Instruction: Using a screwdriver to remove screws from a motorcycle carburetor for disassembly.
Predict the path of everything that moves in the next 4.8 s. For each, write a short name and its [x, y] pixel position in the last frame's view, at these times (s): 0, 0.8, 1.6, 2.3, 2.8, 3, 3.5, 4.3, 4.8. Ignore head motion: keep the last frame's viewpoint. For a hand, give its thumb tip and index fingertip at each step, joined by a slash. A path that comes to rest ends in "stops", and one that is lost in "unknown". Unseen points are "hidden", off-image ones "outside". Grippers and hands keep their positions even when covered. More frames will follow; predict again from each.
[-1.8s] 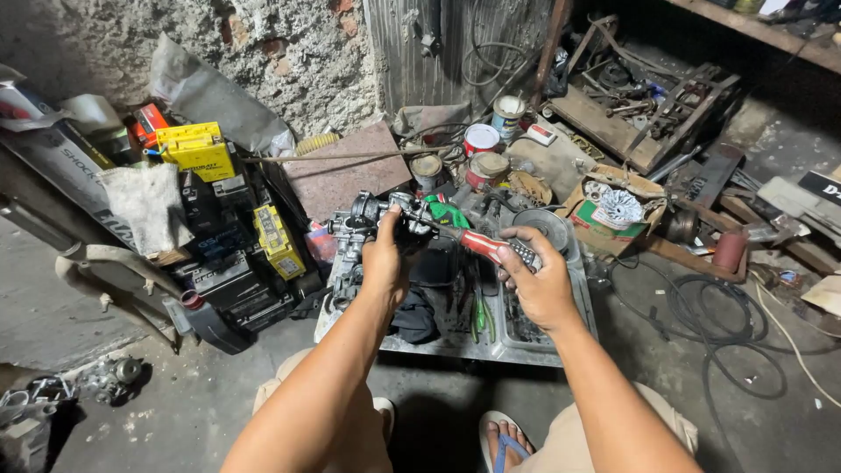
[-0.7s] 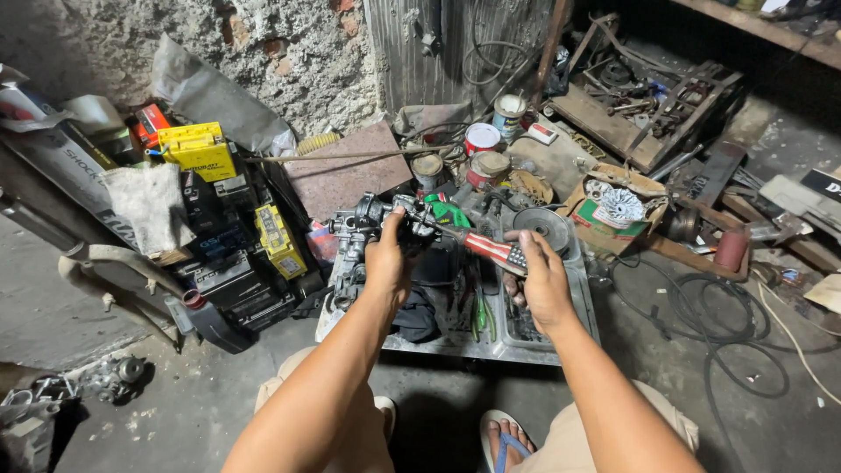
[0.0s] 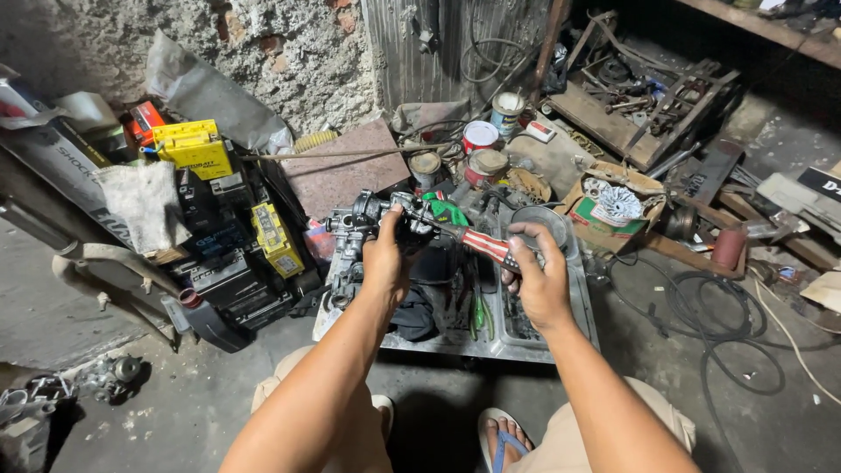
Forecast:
right hand: [515, 236]/[511, 227] [502, 244]/[508, 230] [501, 244]/[502, 232] [511, 239]/[522, 218] [504, 240]/[504, 223] [497, 250]/[514, 216] [510, 241]/[503, 224] [529, 229]/[515, 228] [512, 236]/[523, 223]

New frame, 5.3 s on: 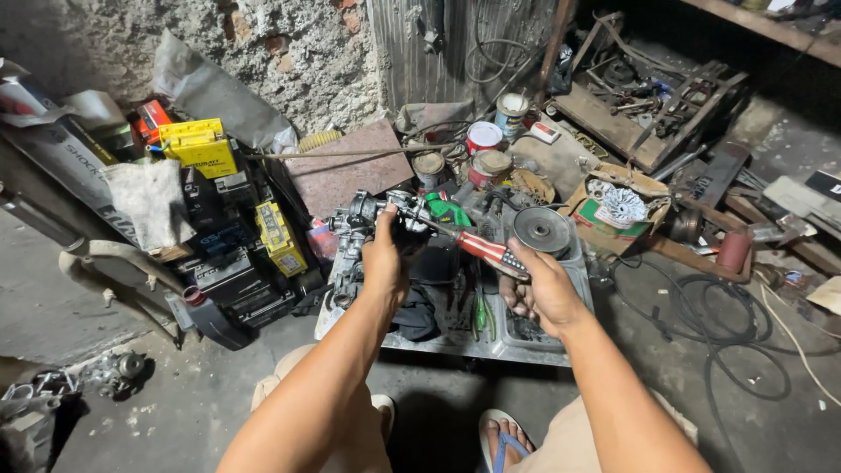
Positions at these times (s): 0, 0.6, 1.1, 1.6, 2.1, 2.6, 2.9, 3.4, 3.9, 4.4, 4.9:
right hand: [513, 241]/[501, 269] [499, 256]/[499, 254] [515, 244]/[500, 245] [509, 245]/[501, 242] [510, 242]/[508, 237] [519, 239]/[514, 236] [526, 234]/[513, 237] [516, 238]/[507, 239] [519, 237]/[506, 237] [529, 235]/[503, 237] [514, 242]/[500, 238]

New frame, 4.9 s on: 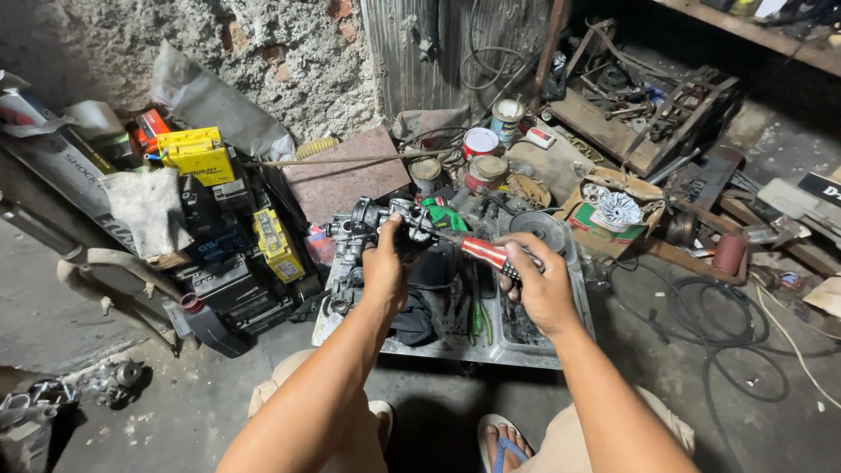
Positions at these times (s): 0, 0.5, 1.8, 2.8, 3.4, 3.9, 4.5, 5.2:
right hand: [508, 245]/[495, 241] [499, 245]/[492, 238] [506, 247]/[496, 246] [505, 248]/[497, 245] [503, 249]/[499, 244] [511, 242]/[502, 246] [518, 240]/[503, 247] [520, 237]/[513, 238]

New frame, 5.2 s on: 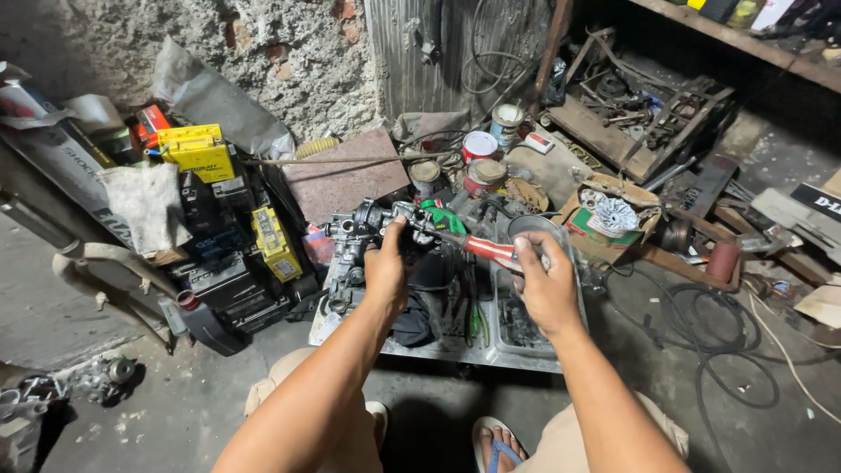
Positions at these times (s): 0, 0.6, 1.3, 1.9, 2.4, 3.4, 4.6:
right hand: [521, 241]/[513, 241] [504, 249]/[509, 243] [505, 251]/[500, 243] [502, 251]/[498, 244] [508, 249]/[500, 257] [501, 252]/[498, 246] [511, 248]/[498, 251]

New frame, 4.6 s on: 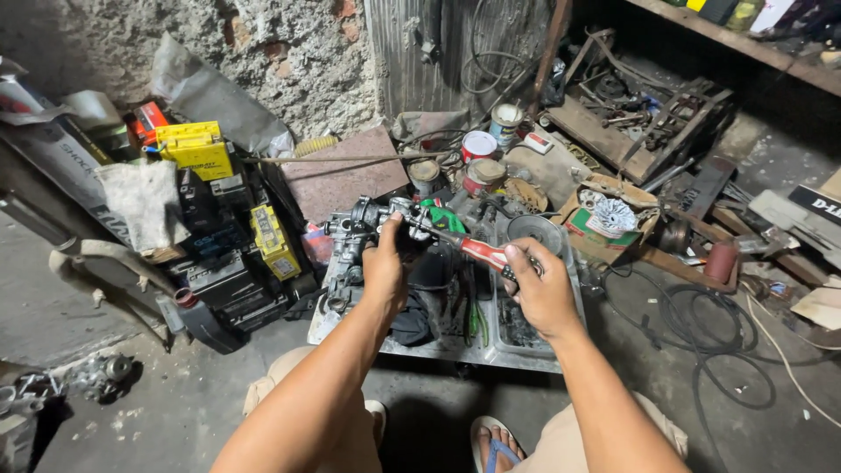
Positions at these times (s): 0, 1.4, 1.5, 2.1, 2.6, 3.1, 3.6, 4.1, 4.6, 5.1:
right hand: [511, 249]/[498, 252] [534, 238]/[499, 245] [516, 247]/[496, 247] [513, 250]/[499, 255] [504, 249]/[496, 247] [491, 258]/[490, 247] [507, 249]/[496, 255] [515, 247]/[493, 252] [496, 253]/[497, 237] [506, 251]/[499, 248]

